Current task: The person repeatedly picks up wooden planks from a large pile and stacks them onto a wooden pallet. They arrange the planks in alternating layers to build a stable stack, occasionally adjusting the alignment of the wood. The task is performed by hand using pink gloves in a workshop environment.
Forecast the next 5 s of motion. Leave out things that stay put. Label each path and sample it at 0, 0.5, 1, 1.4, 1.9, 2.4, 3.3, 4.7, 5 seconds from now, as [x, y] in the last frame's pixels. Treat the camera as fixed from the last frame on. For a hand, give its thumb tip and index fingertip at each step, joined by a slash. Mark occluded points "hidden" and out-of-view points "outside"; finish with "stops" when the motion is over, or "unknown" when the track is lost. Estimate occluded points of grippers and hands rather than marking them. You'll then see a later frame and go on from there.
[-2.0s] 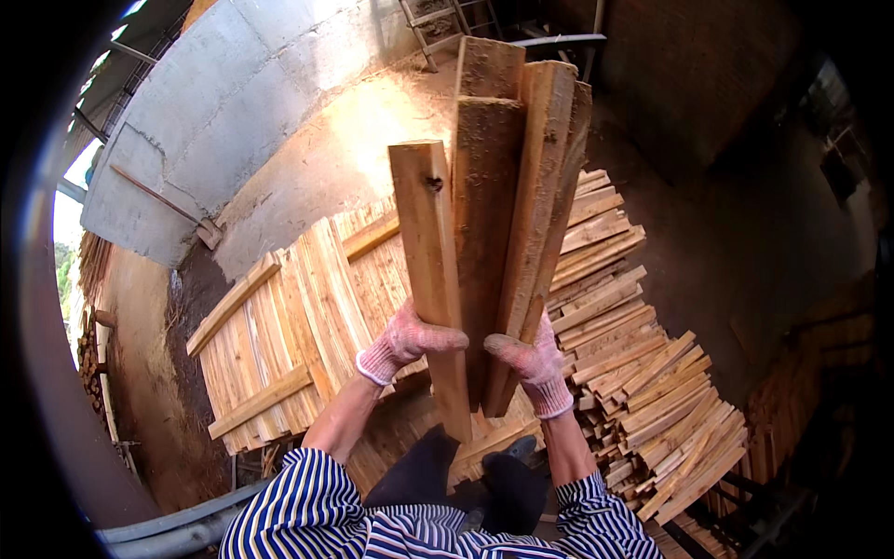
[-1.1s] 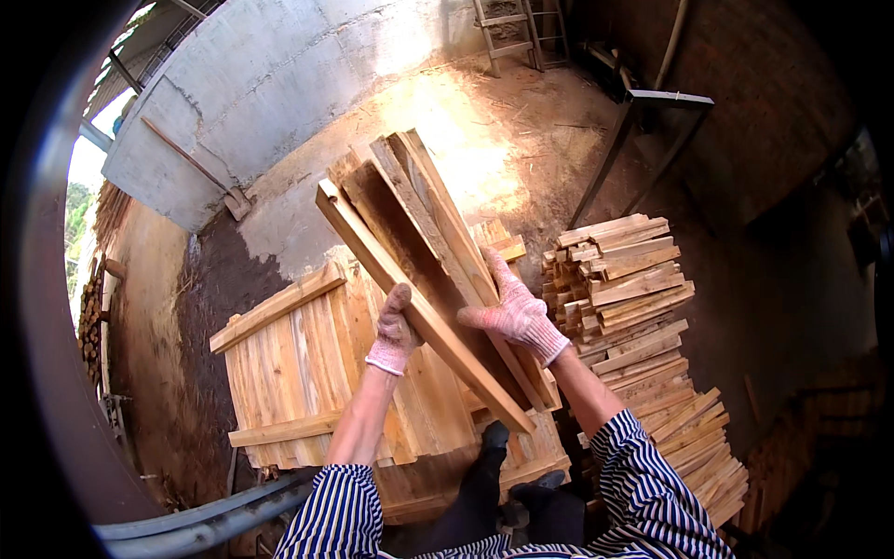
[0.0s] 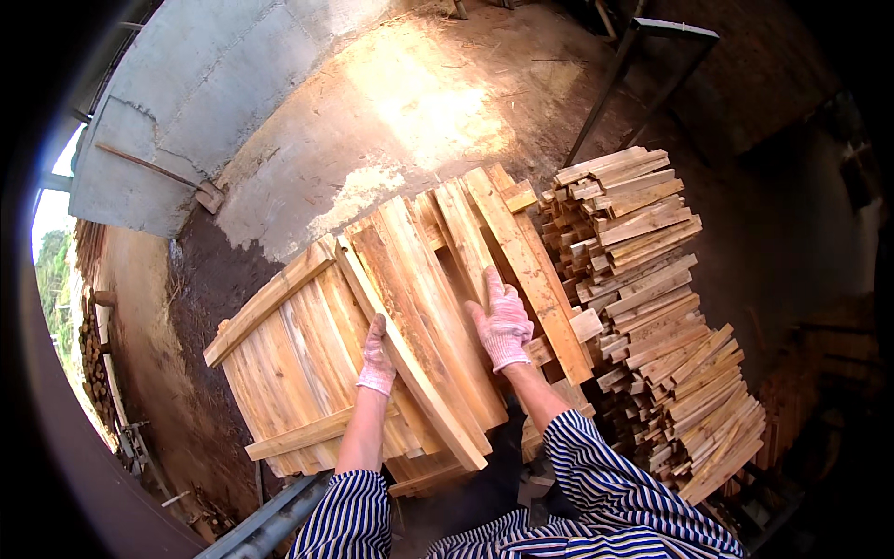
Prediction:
bundle of wooden planks: [444, 310] [434, 313] [437, 319] [456, 308] [469, 302] [466, 304] [472, 287] [478, 313] [508, 290]
left hand: [379, 314]/[393, 305] [377, 312]/[393, 305] [371, 312]/[384, 306] [388, 308]/[414, 299] [415, 307]/[450, 295] [401, 297]/[444, 291] [498, 326]/[452, 275] [295, 474]/[302, 461] [299, 469]/[305, 459]
right hand: [467, 306]/[494, 267] [453, 308]/[468, 274] [492, 289]/[507, 275] [430, 381]/[447, 327] [501, 324]/[515, 280] [469, 347]/[486, 294] [518, 298]/[535, 264] [411, 262]/[450, 247] [429, 241]/[469, 225]

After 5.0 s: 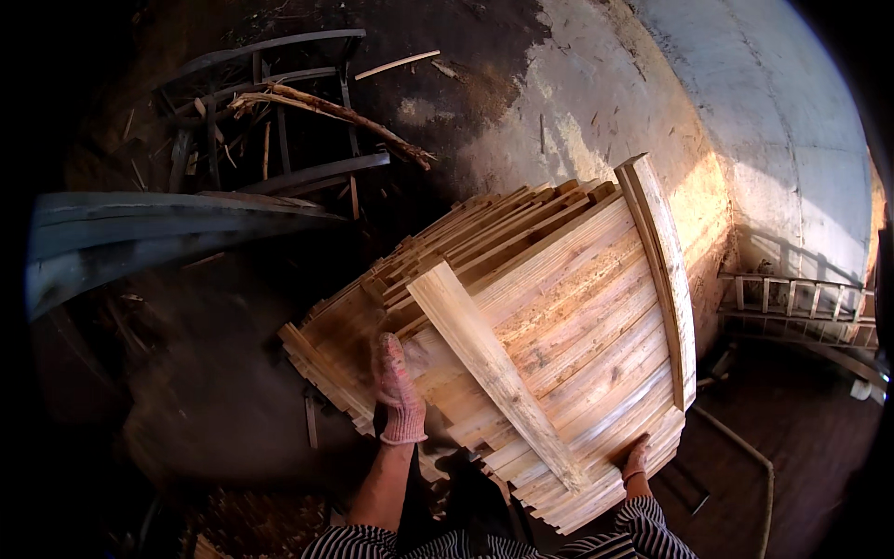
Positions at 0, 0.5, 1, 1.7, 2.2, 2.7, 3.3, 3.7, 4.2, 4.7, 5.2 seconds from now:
bundle of wooden planks: [615, 486] [590, 486] [606, 462] [607, 462] [606, 456] [592, 461] [599, 452] [605, 463] [612, 463] stops
left hand: [383, 343]/[387, 323] [375, 298]/[349, 269] [547, 203]/[509, 196] [596, 224]/[541, 202] [575, 203]/[564, 149] [625, 493]/[634, 489] [613, 496]/[615, 478] [613, 502]/[614, 487] [513, 502]/[500, 500] [468, 479]/[464, 468] [459, 457]/[463, 451]
right hand: [648, 434]/[643, 443] [631, 433]/[626, 446] [625, 493]/[629, 499] [617, 492]/[610, 494] [625, 482]/[621, 484] [487, 523]/[493, 516] [548, 500]/[533, 490] [520, 514]/[510, 490] [529, 509]/[515, 486] [503, 464]/[490, 451] [508, 475]/[515, 462]

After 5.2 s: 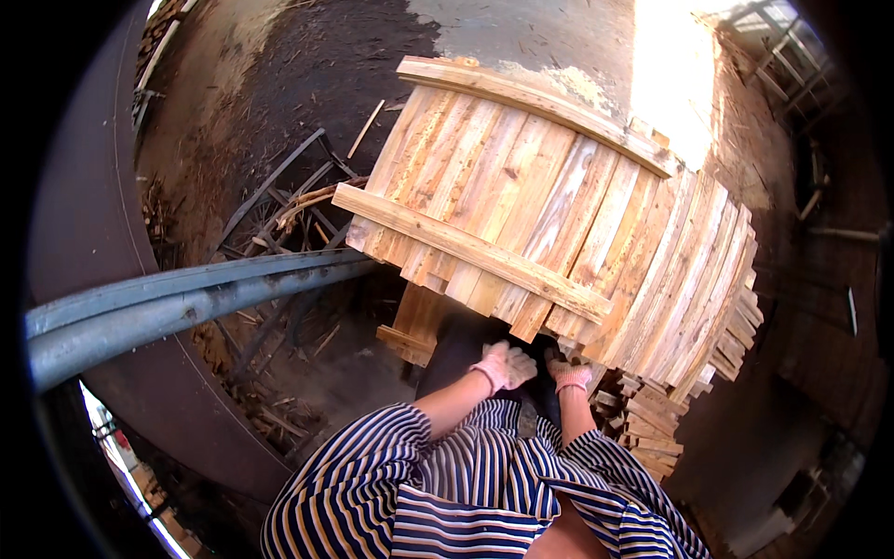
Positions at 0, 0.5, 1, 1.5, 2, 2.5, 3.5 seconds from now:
narrow wooden spacer plank: [472, 250] [464, 246] [603, 271] [535, 332] [543, 344] [663, 308] [508, 286]
left hand: [505, 342]/[520, 342] [430, 271]/[436, 275] [357, 153]/[368, 163] [378, 166]/[377, 168] [378, 163]/[378, 167] [596, 250]/[599, 206] [499, 118]/[510, 72]
right hand: [555, 341]/[568, 331] [460, 257]/[464, 216] [570, 306]/[595, 285] [532, 338]/[539, 335] [537, 335]/[550, 334] [644, 322]/[679, 327] [487, 287]/[466, 271]

